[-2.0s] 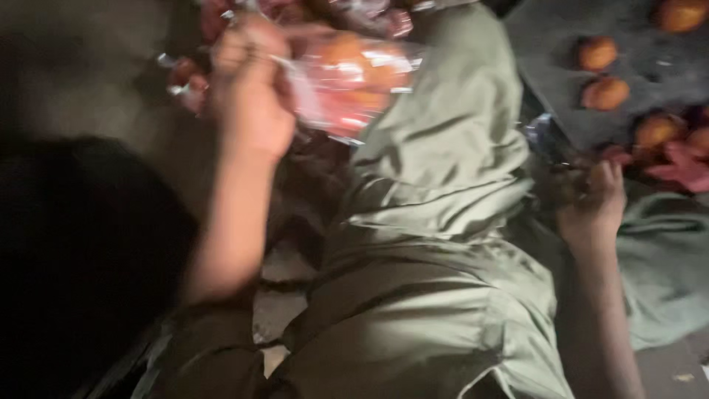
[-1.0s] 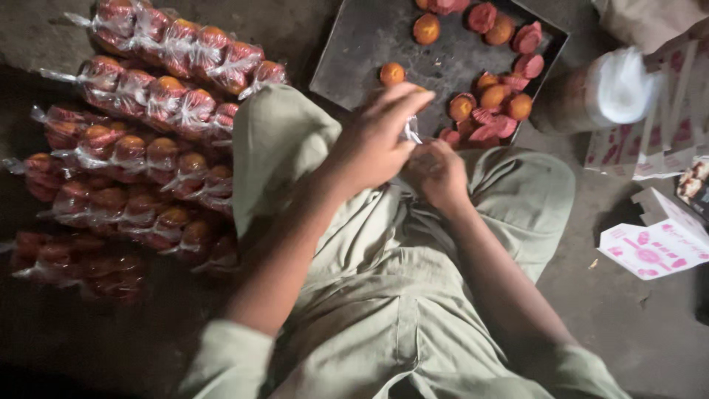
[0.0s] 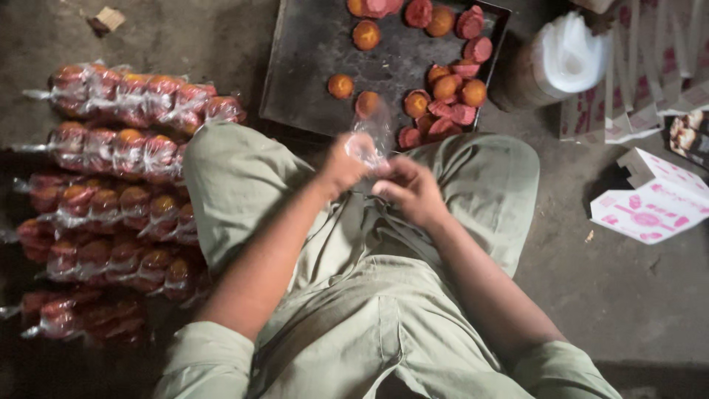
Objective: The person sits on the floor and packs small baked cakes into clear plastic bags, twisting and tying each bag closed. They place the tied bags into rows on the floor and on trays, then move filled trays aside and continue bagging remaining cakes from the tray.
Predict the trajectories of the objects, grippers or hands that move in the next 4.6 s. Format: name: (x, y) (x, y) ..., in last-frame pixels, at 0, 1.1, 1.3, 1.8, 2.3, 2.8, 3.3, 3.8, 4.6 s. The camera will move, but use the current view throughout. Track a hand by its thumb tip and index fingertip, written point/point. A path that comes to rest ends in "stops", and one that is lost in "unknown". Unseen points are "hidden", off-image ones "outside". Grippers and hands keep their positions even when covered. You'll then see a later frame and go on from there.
clear plastic cake bag: (371, 139) (382, 140) (341, 14) (387, 39) (376, 39) (372, 83) (387, 112) (396, 170) (355, 93)
stack of small cakes in red liners: hidden hidden hidden (376, 92) (402, 93) (388, 143) (408, 157) (399, 176) (363, 116)
left hand: (384, 165)/(373, 164) (361, 125)/(357, 114) (347, 53)/(322, 15) (366, 80)/(356, 24) (380, 90)/(378, 63) (378, 146)/(385, 127) (368, 131)/(366, 136) (397, 162)/(406, 157) (333, 93)/(349, 70)
right hand: (382, 183)/(386, 177) (424, 161)/(422, 135) (425, 118)/(435, 105) (360, 103)/(368, 77) (402, 96)/(431, 85) (399, 145)/(411, 127) (399, 172)/(430, 139) (405, 179)/(398, 159) (422, 81)/(435, 86)

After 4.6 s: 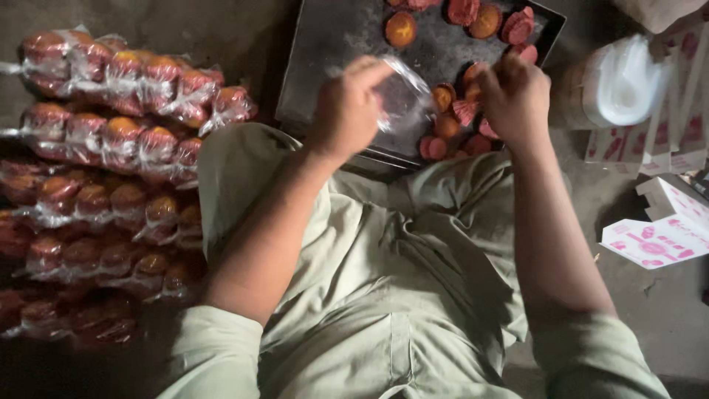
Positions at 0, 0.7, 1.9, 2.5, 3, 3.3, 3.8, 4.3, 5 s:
clear plastic cake bag: (397, 98) (382, 41) (449, 173) (505, 223) (504, 233) (534, 292) (431, 251) (413, 231) (509, 263)
stack of small cakes in red liners: (403, 125) (369, 53) hidden (485, 235) hidden hidden hidden hidden hidden
stack of small cakes in red liners: (483, 80) (472, 107) (456, 175) (523, 212) (511, 222) hidden hidden hidden hidden
left hand: (369, 95)/(392, 69) (348, 46)/outside (435, 159)/(468, 144) (602, 292)/(617, 291) (575, 316)/(577, 312) (524, 288)/(543, 277) (412, 263)/(413, 248) (403, 259)/(406, 266) (507, 290)/(539, 250)
right hand: (472, 85)/(485, 92) (455, 99)/(474, 87) (453, 198)/(465, 174) (523, 267)/(521, 248) (523, 330)/(517, 305) (528, 312)/(531, 306) (452, 283)/(452, 264) (452, 277)/(453, 243) (534, 264)/(544, 267)

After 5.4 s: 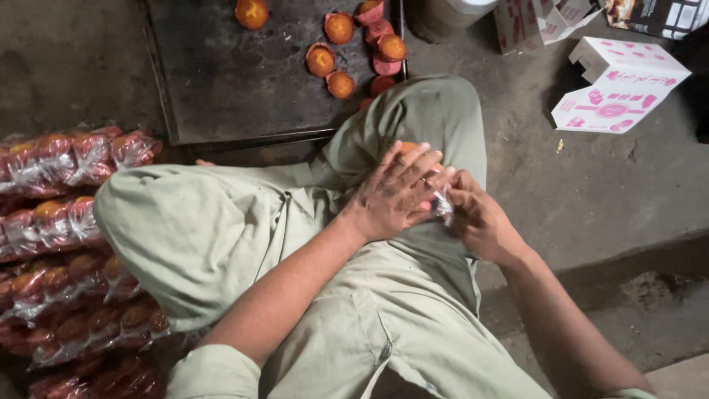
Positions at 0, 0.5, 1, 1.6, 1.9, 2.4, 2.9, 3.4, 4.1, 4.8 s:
clear plastic cake bag: (427, 186) (332, 231) outside (127, 389) (124, 391) (105, 390) (97, 384) hidden hidden hidden
clear plastic cake bag: hidden hidden hidden hidden hidden hidden hidden hidden outside (309, 172)
left hand: (431, 207)/(449, 165) (332, 237)/(336, 233) outside (105, 389)/(113, 381) (133, 376)/(123, 374) (101, 383)/(92, 393) (137, 350)/(88, 366) (94, 339)/(45, 342) (157, 231)/(89, 209) (292, 167)/(291, 152)
right hand: (446, 205)/(436, 192) (385, 206)/(379, 189) (333, 173)/(330, 164) (338, 176)/(339, 168) (338, 171)/(338, 161) (328, 173)/(327, 164) (330, 171)/(330, 159) (330, 169)/(319, 156) outside (327, 168)/(338, 173)

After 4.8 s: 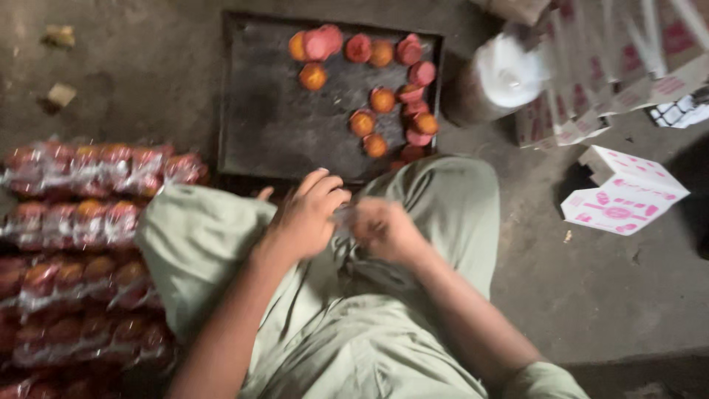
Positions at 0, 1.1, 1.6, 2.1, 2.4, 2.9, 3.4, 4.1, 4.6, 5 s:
clear plastic cake bag: (346, 222) (320, 182) (313, 188) (356, 200) (350, 209) (345, 154) (379, 78) (318, 138) (342, 138) (340, 136)
stack of small cakes in red liners: (420, 120) (420, 120) (420, 120) (420, 120) (420, 120) (421, 117) (416, 112) (335, 180) (357, 181) (363, 190)
left hand: (332, 214)/(335, 201) (292, 138)/(286, 140) (302, 155)/(296, 163) (344, 188)/(341, 185) (344, 184)/(349, 173) (325, 165)/(313, 138) (385, 125)/(366, 87) (325, 177)/(326, 166) (332, 166)/(345, 158) (324, 165)/(341, 160)
right hand: (362, 221)/(371, 227) (380, 200)/(373, 192) (362, 197)/(363, 181) (381, 197)/(383, 186) (375, 218)/(362, 203) (411, 137)/(421, 117) (410, 104)/(425, 75) (352, 188)/(352, 163) (356, 187)/(377, 164) (350, 201)/(383, 167)

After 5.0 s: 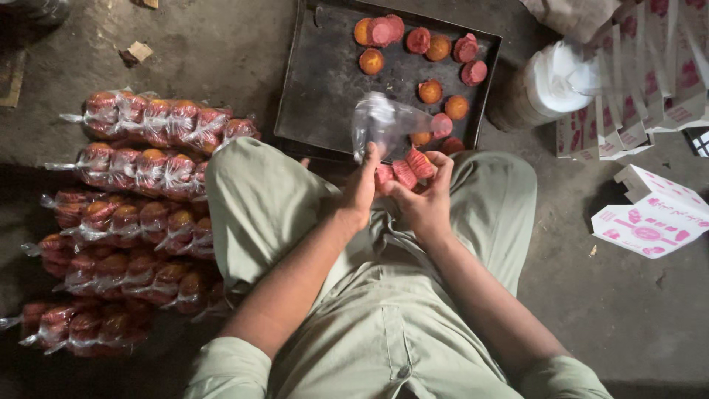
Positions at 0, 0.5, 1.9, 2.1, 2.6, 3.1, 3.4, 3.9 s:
clear plastic cake bag: (385, 122) (400, 179) (390, 146) (404, 147) (357, 97) (357, 100) (357, 101) (369, 101)
stack of small cakes in red liners: (404, 172) (411, 181) hidden hidden (351, 95) (352, 98) (352, 95) (366, 96)
stack of small cakes in red liners: (455, 107) (455, 107) (455, 107) (455, 107) (457, 106) (450, 113) (479, 70) (470, 72)
left hand: (367, 146)/(381, 146) (384, 178)/(401, 161) (398, 145)/(403, 138) (383, 144)/(394, 136) (335, 95)/(349, 71) (328, 96)/(343, 69) (328, 97)/(343, 70) (341, 97)/(356, 73)
right hand: (390, 180)/(426, 153) (417, 197)/(415, 167) (386, 173)/(382, 162) (385, 173)/(380, 166) (452, 109)/(457, 90) (448, 105)/(463, 102) (470, 74)/(490, 55) (464, 72)/(480, 54)

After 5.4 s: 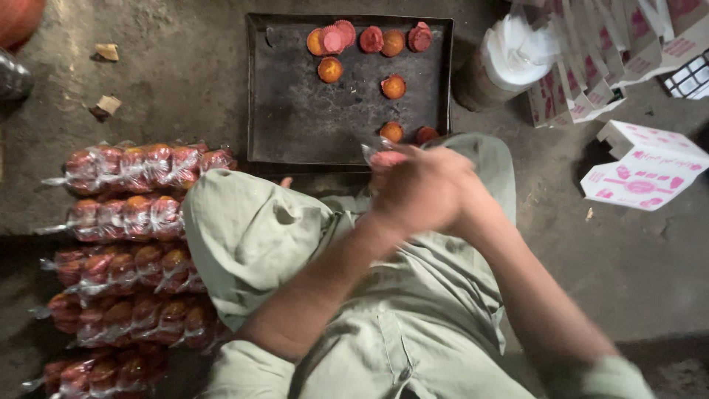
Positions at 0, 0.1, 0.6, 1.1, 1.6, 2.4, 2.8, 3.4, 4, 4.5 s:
clear plastic cake bag: (388, 164) (419, 188) (449, 214) (444, 203) (441, 209) (390, 203) (447, 181) (464, 205) (394, 231) (166, 390)
stack of small cakes in red liners: hidden hidden (435, 227) (429, 214) hidden hidden hidden hidden hidden hidden
stack of small cakes in red liners: (388, 160) (422, 172) (463, 198) (457, 190) hidden hidden hidden hidden hidden hidden
left hand: (447, 186)/(467, 172) (496, 215)/(510, 205) (538, 261)/(537, 260) (521, 247)/(521, 246) (443, 220)/(449, 199) (373, 229)/(385, 230) (470, 216)/(464, 200) (474, 226)/(490, 183) (388, 248)/(391, 254) (114, 394)/(128, 381)
right hand: (416, 196)/(410, 172) (443, 211)/(440, 185) (482, 247)/(490, 213) (493, 286)/(484, 260) (467, 233)/(478, 220) (418, 230)/(408, 204) (465, 216)/(475, 182) (479, 224)/(478, 212) (434, 223)/(424, 203) (389, 195)/(392, 190)

